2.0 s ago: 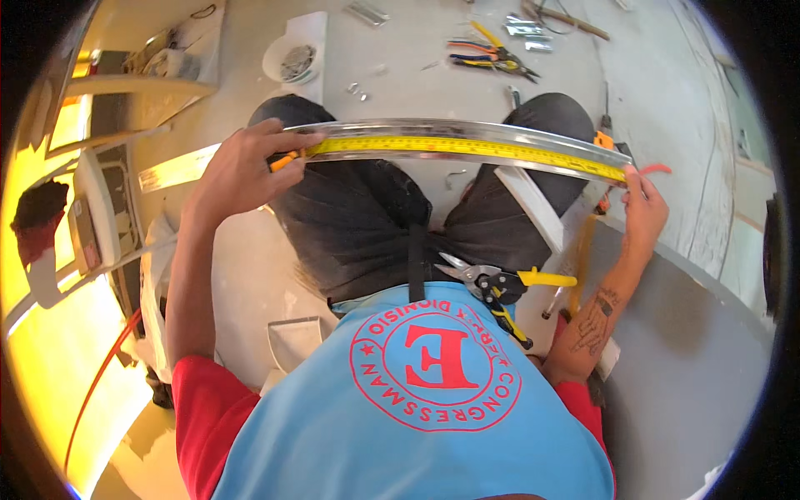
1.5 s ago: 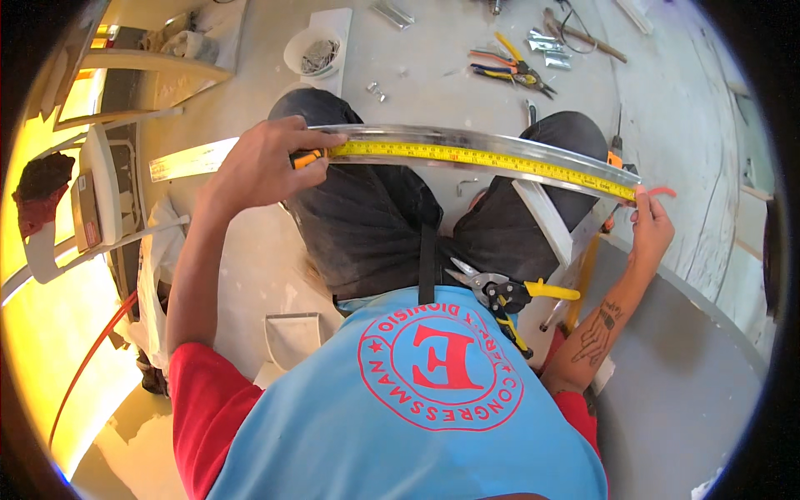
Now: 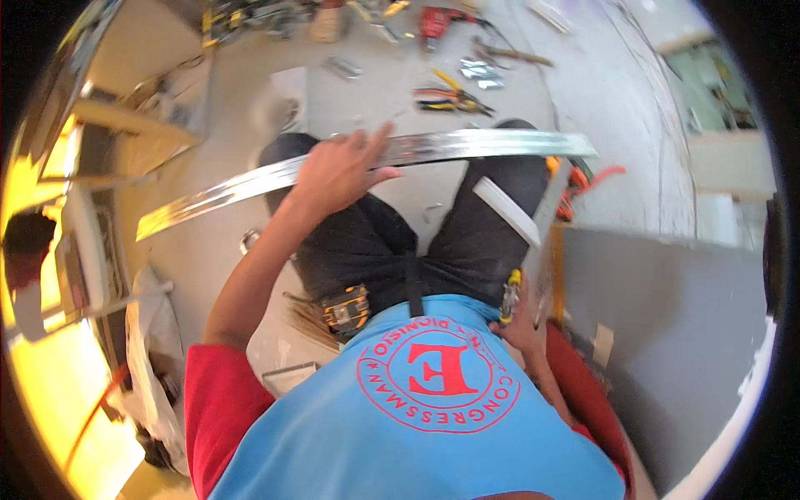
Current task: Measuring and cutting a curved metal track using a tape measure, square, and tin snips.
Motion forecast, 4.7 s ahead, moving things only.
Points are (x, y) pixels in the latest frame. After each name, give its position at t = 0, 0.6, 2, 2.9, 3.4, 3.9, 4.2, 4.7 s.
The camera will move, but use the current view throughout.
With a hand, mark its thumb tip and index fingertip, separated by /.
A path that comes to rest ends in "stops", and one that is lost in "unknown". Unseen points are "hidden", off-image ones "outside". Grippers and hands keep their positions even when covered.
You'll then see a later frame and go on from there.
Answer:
long silver metal track: (369, 155) (423, 103) (479, 84) (470, 91) (469, 94) (460, 96) (470, 101) (489, 129)
yellow-handled tin snips: (511, 297) (537, 248) (499, 187) (497, 191) (497, 191) (496, 184) (506, 186) (505, 202)
left hand: (397, 170)/(386, 127) (409, 78)/(415, 139) (479, 119)/(466, 59) (475, 132)/(467, 67) (473, 133)/(464, 67) (462, 134)/(455, 74) (465, 140)/(461, 74) (469, 162)/(470, 88)
right hand: (482, 324)/(521, 270) (495, 313)/(493, 282) (463, 223)/(502, 157) (462, 221)/(497, 163) (465, 220)/(493, 170) (468, 216)/(490, 186) (470, 209)/(497, 182) (472, 202)/(498, 202)

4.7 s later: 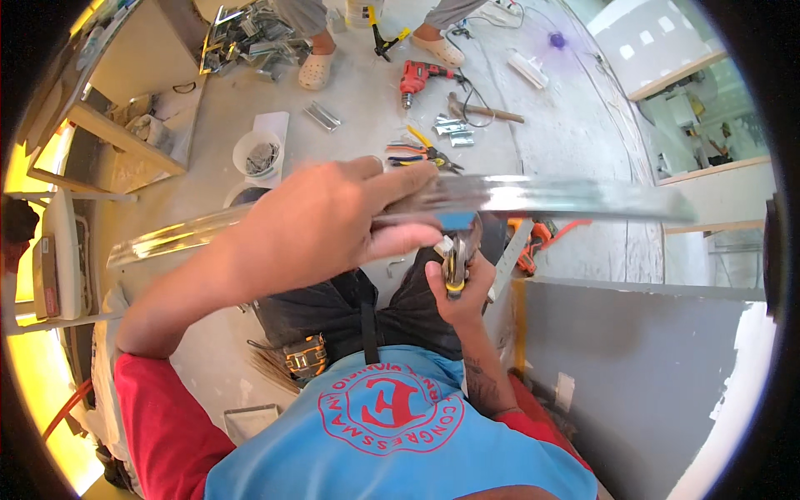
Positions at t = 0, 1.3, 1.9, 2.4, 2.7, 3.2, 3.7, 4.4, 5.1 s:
long silver metal track: (431, 200) (148, 256) (311, 277) (331, 251) (362, 188) (431, 186) (437, 200) (443, 215) (447, 213)
yellow-handled tin snips: (456, 260) (293, 183) (333, 306) (423, 317) (463, 290) (512, 300) (453, 293) (454, 286) (464, 283)
right hand: (422, 262)/(447, 261) (345, 132)/(350, 125) (364, 273)/(366, 265) (461, 311)/(457, 271) (435, 334)/(437, 315) (463, 324)/(465, 316) (428, 334)/(452, 282) (430, 328)/(455, 272) (434, 324)/(465, 268)

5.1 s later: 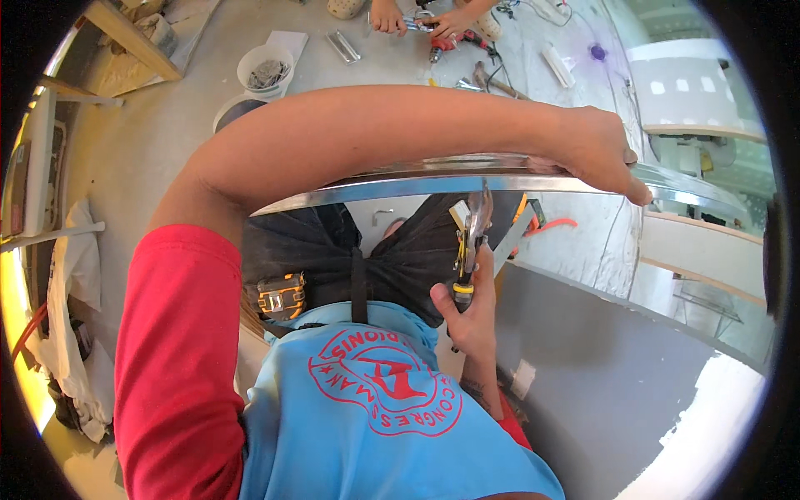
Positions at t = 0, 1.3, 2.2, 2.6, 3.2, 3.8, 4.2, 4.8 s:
long silver metal track: (475, 174) (481, 184) (430, 154) (387, 115) (363, 143) (390, 155) (395, 161) (394, 166)
yellow-handled tin snips: (469, 250) (465, 258) (454, 234) (402, 244) (421, 175) (425, 286) stops
left hand: (643, 204)/(608, 178) (645, 216)/(607, 183) (442, 178)/(468, 91) (350, 137)/(337, 98) (336, 186)/(305, 127) (361, 209)/(341, 168) (368, 233)/(357, 195) (364, 238)/(357, 200)
right hand: (431, 285)/(471, 235) (430, 285)/(455, 253) (435, 270)/(453, 271) (397, 291)/(401, 291) (394, 213)/(415, 222) (417, 341)/(422, 281) (413, 334)/(418, 278) (416, 332)/(424, 306)

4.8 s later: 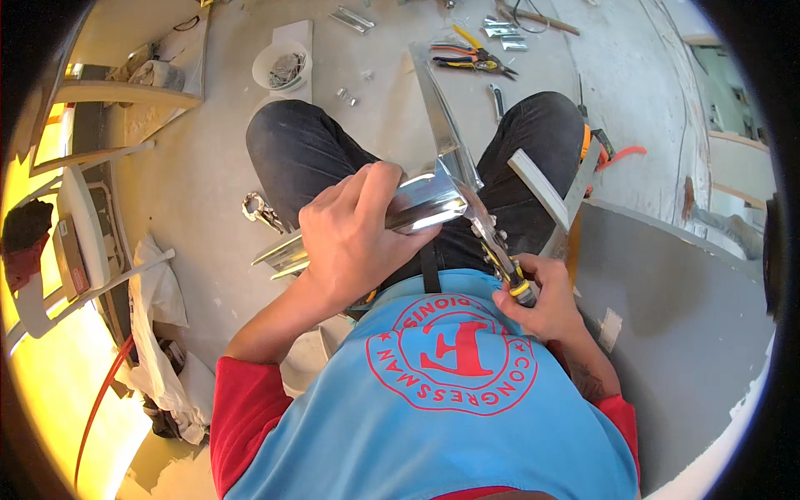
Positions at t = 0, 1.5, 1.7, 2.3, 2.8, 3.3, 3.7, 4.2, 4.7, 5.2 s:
long silver metal track: (440, 125) (443, 132) (444, 132) (464, 159) (431, 161) (454, 121) (437, 103) (415, 137) (431, 141) (414, 148)
short silver metal track offcut: hidden hidden hidden (332, 19) (385, 37) stops
yellow-handled tin snips: (496, 250) (487, 258) (488, 261) (532, 279) (556, 290) (517, 236) (506, 232) (516, 230) (534, 245) (534, 245)
metal try square: (560, 214) (560, 214) (560, 214) (560, 214) (560, 214) (560, 214) (560, 214) (560, 214) (560, 214) (482, 274)
left hand: (420, 211)/(400, 178) (439, 237)/(418, 204) (442, 241)/(422, 207) (420, 37)/(412, 8) (401, 84)/(426, 72) (383, 44)/(400, 33) (369, 134)/(347, 89) (345, 163)/(348, 106) (400, 176)/(383, 109) (348, 304)/(348, 250)
right hand: (492, 298)/(499, 267) (476, 300)/(494, 278) (478, 299)/(497, 283) (515, 309)/(532, 300) (533, 304)/(541, 303) (500, 239)/(530, 243) (491, 239)/(530, 240) (508, 216)/(536, 219) (581, 189)/(578, 183) (493, 273)/(497, 290)

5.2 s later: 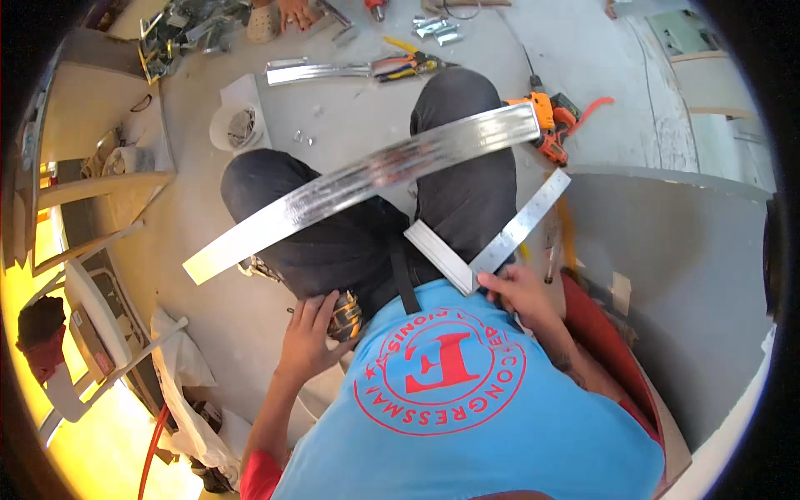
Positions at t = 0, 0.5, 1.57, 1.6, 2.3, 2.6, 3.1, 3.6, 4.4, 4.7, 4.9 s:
long silver metal track: (360, 180) (360, 180) (396, 168) (398, 168) (329, 174) (365, 190) (355, 191) (360, 187) (353, 192) stops
yellow and black tape measure: (344, 316) (448, 259) (277, 231) (281, 229) (245, 254) (259, 259) (267, 252) (261, 248) (312, 236) (362, 215) (369, 214)
yellow pencil: hidden hidden hidden hidden hidden hidden hidden (607, 171) (548, 152) stops
left hand: (349, 336)/(335, 288) (457, 284)/(454, 230) (273, 252)/(285, 207) (275, 249)/(288, 205) (261, 251)/(260, 218) (270, 264)/(276, 223) (277, 254)/(286, 212) (271, 251)/(282, 206) (320, 240)/(341, 192) (366, 214)/(380, 167) (372, 213)/(381, 167)
right hand: (480, 275)/(490, 289) (466, 259)/(466, 225) (528, 120)/(527, 128) (531, 121)/(529, 129) (515, 227)/(518, 229) (494, 243)/(498, 240) (515, 289)/(519, 296) (577, 129)/(574, 123) (508, 115)/(512, 109) stops

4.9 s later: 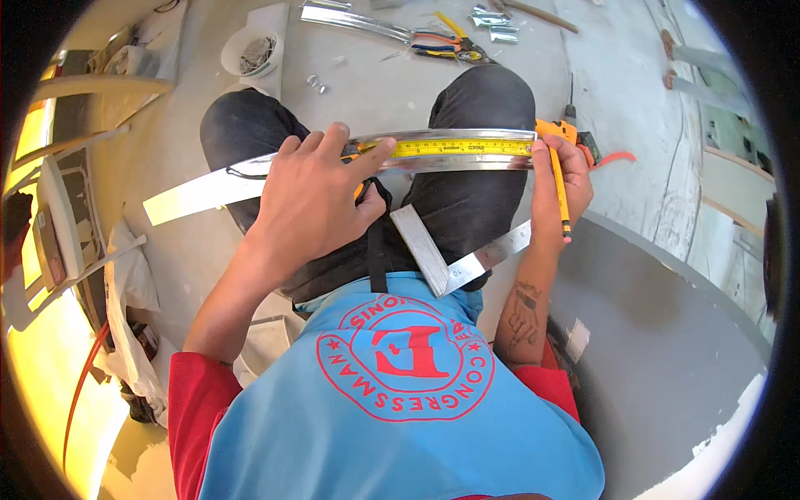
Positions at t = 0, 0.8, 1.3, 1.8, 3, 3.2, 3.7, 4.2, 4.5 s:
yellow and black tape measure: (360, 187) (357, 162) (353, 160) (359, 155) (360, 156) (359, 155) (354, 187) (319, 262) (323, 270)
yellow pencil: (560, 191) (534, 175) (492, 166) (498, 161) (495, 162) (494, 162) (548, 158) (624, 265) (546, 252)
left hand: (364, 187)/(389, 142) (370, 189)/(386, 142) (365, 190)/(381, 143) (370, 187)/(384, 142) (372, 186)/(386, 141) (370, 187)/(386, 140) (359, 190)/(389, 138) (327, 273)/(335, 216) (342, 289)/(339, 247)
right hand: (538, 139)/(543, 134) (492, 142)/(490, 123) (450, 143)/(447, 133) (453, 143)/(448, 134) (449, 142)/(445, 133) (448, 140)/(444, 132) (512, 136)/(497, 133) (635, 242)/(612, 210) (544, 239)/(533, 249)

